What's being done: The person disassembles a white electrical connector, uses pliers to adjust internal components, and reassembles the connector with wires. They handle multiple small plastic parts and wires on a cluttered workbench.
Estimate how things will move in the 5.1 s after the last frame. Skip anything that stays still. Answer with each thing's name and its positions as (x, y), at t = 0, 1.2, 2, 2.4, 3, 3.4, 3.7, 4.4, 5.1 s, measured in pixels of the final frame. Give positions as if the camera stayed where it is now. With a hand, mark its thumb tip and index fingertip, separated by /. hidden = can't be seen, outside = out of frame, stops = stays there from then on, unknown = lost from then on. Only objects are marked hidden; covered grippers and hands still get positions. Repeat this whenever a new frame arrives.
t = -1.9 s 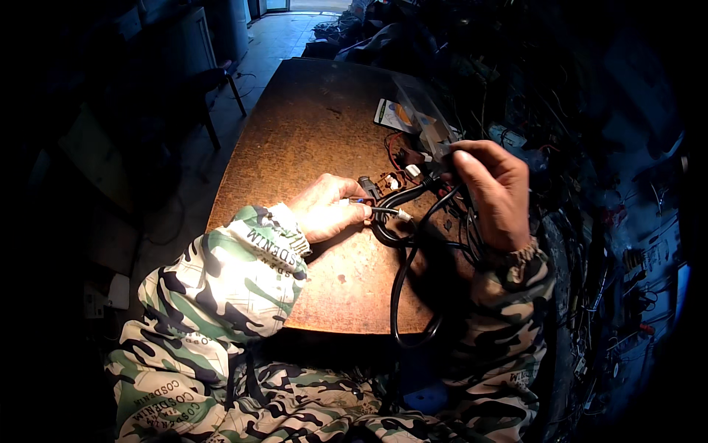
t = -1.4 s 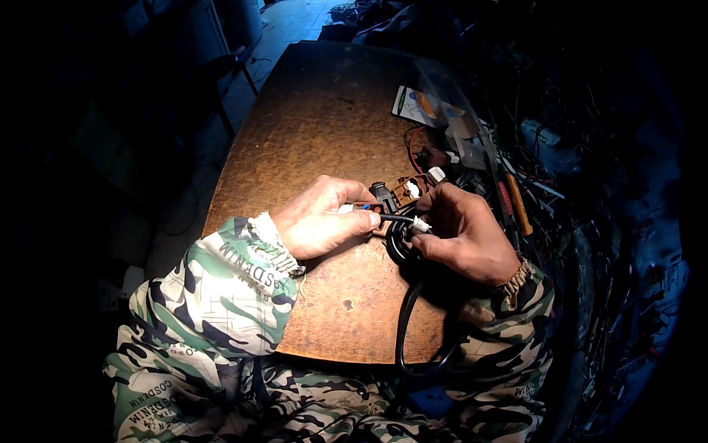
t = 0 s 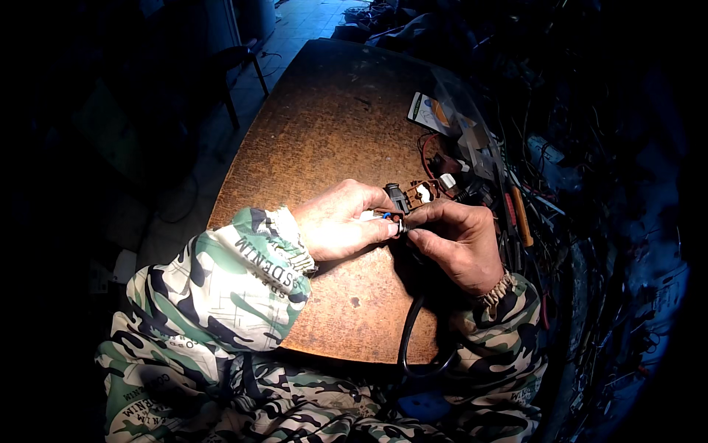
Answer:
black power cord with white connector: (413, 312) (413, 310) (408, 318) (407, 320) (421, 271) (413, 276) (410, 287) (410, 291) (410, 294)
left hand: (397, 232)/(395, 219) (394, 234)/(395, 217) (395, 239)/(395, 222) (396, 235)/(398, 223) (387, 220)/(382, 216) (375, 234)/(365, 226) (371, 246)/(359, 236) (374, 248)/(363, 238) (374, 254)/(364, 243)
right hand: (411, 235)/(407, 223) (404, 225)/(397, 215) (409, 232)/(405, 195) (407, 235)/(402, 194) (443, 196)/(432, 192) (477, 181)/(475, 175) (450, 202)/(451, 187) (454, 221)/(452, 202) (462, 222)/(463, 207)

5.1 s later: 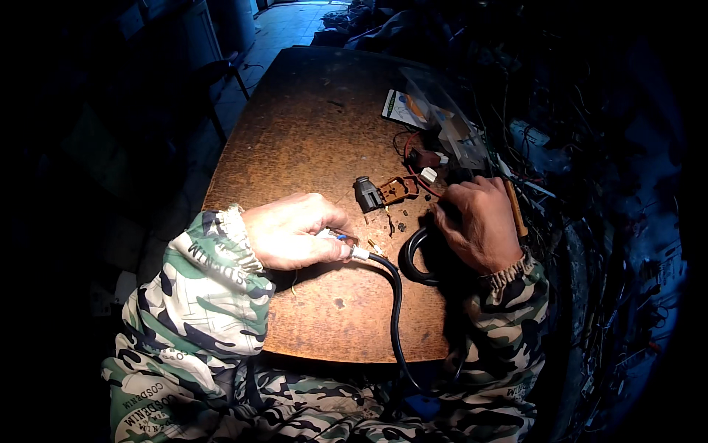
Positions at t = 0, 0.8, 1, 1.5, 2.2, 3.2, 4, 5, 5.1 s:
black power cord with white connector: (397, 293) (395, 298) (391, 302) (390, 303) (412, 233) (389, 308) stops
left hand: (354, 256)/(347, 246) (345, 262)/(340, 252) (343, 265)/(340, 253) (340, 265)/(330, 258) (343, 268)/(339, 251) (339, 259)/(337, 245) (330, 267)/(326, 259) stops
right hand: (447, 216)/(445, 200) (433, 192)/(431, 175) (426, 212)/(421, 191) (426, 220)/(422, 198) (239, 348)/(253, 322) (456, 194)/(462, 183) (469, 222)/(482, 219) (439, 186)/(439, 163) (444, 202)/(443, 185)

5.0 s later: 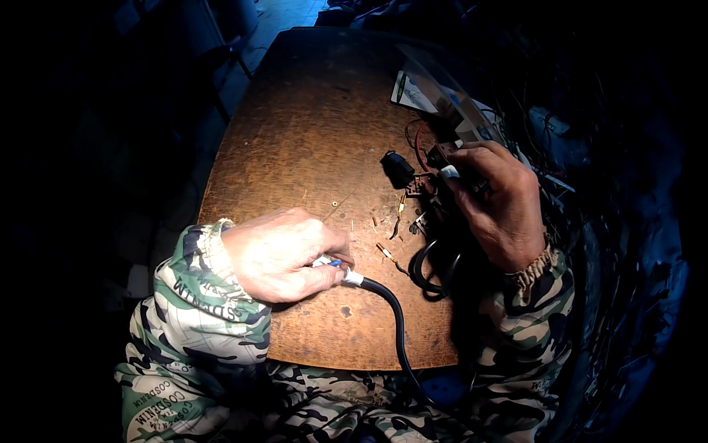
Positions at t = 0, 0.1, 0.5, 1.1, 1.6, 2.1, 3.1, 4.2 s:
black power cord with white connector: (397, 312) (396, 313) (392, 314) (372, 304) (372, 304) (368, 303) (371, 310) (370, 303)
clear plastic box: (451, 100) (451, 100) (451, 100) (451, 100) (451, 100) (451, 100) (429, 88) (429, 90)
black connector housing: (397, 169) (397, 169) (397, 169) (397, 169) (397, 169) (397, 169) (397, 169) (364, 183)
left hand: (338, 279)/(334, 269) (334, 278)/(329, 268) (330, 276)/(327, 265) (300, 263)/(301, 253) (303, 262)/(304, 249) (299, 262)/(300, 246) (302, 266)/(299, 256) (303, 261)/(302, 253)
right hand: (454, 183)/(454, 158) (458, 202)/(458, 183) (471, 245)/(472, 243) (475, 248)/(478, 248) (469, 253)/(468, 247) (502, 193)/(501, 182) (479, 181)/(465, 159) (387, 202)/(374, 174)

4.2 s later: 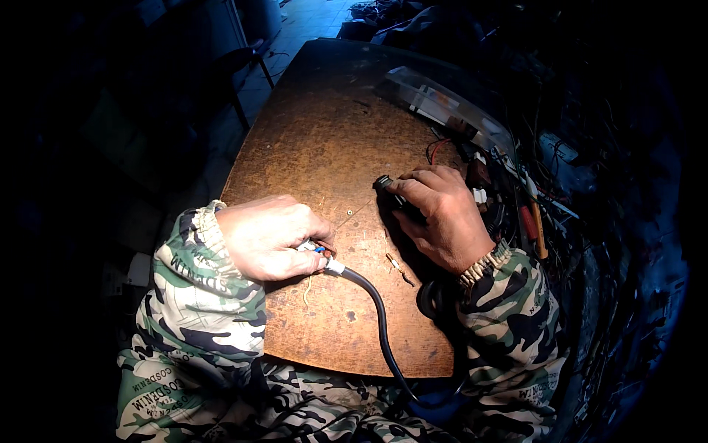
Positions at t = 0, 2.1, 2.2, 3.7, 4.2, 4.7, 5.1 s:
black power cord with white connector: (381, 310) (399, 304) (403, 304) (393, 294) (391, 298) (383, 295) (382, 304)
clear plastic box: (448, 109) (448, 109) (448, 109) (444, 104) (424, 91) (440, 97) (440, 97)
printed white card: (436, 107) (436, 107) (436, 107) (438, 108) (441, 109) (451, 113) (451, 113)
left hand: (320, 263)/(318, 256) (323, 245)/(323, 237) (325, 246)/(325, 238) (337, 246)/(336, 232) (337, 251)/(334, 235) (321, 242)/(319, 234) (316, 247)/(316, 239)
right hand: (405, 214)/(395, 186) (579, 200)/(579, 192) (584, 203)/(585, 194) (491, 147)/(489, 133) (482, 127)/(477, 113) (431, 301)/(443, 272) (462, 302)/(479, 284)

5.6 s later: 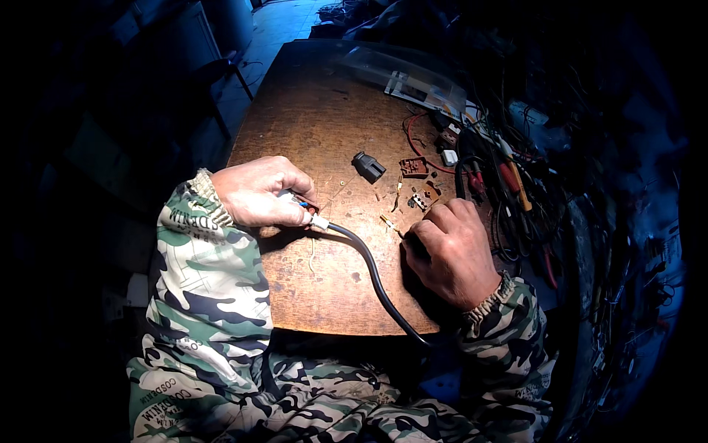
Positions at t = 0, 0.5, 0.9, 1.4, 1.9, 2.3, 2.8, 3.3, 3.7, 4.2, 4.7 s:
black power cord with white connector: (371, 264) (373, 265) (366, 273) (371, 270) (373, 270) (371, 270) (371, 270) (373, 272) (380, 273) (377, 271) (387, 260)
left hand: (306, 222)/(304, 218) (305, 219)/(308, 213) (301, 222)/(302, 218) (305, 223)/(305, 218) (308, 225)/(308, 217) (307, 226)/(306, 220) (306, 225)/(304, 220) (310, 226)/(307, 219) (312, 227)/(312, 219) (311, 231)/(311, 222) (323, 223)/(322, 217)
right hand: (414, 245)/(424, 238) (512, 169)/(512, 161) (520, 183)/(523, 179) (487, 193)/(492, 185) (491, 192)/(498, 187) (495, 211)/(511, 184) (508, 209)/(518, 189) (508, 211)/(516, 192) (433, 178)/(430, 156) (430, 184)/(426, 160) (421, 178)/(424, 156)

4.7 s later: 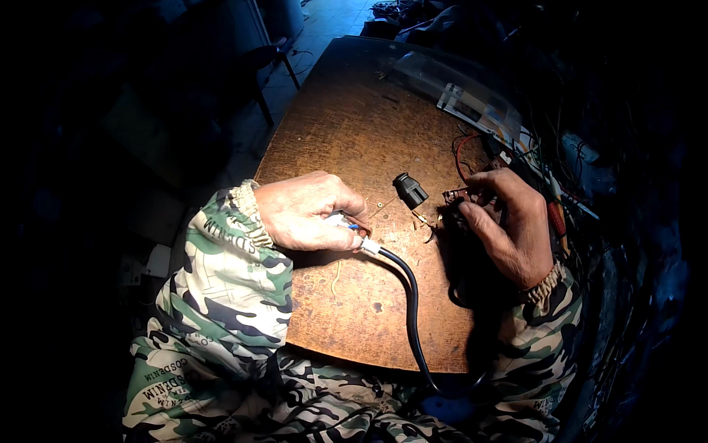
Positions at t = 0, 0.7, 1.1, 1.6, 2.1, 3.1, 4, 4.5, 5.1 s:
black power cord with white connector: (413, 290) (427, 335) (427, 330) (426, 333) (424, 331) (429, 331) stops
left hand: (354, 244)/(355, 236) (365, 237)/(390, 224) (382, 223)/(390, 210) (396, 219)/(395, 213) (408, 214)/(402, 209) (403, 222)/(406, 208) (402, 235)/(413, 208) (408, 231)/(408, 206) (407, 224)/(407, 210)
right hand: (462, 211)/(469, 186) (406, 243)/(409, 236) (411, 237)/(413, 233) (406, 238)/(410, 231) (416, 233)/(419, 229) (419, 227)/(413, 212) (423, 224)/(415, 211) (423, 223)/(416, 213) (420, 226)/(414, 217)

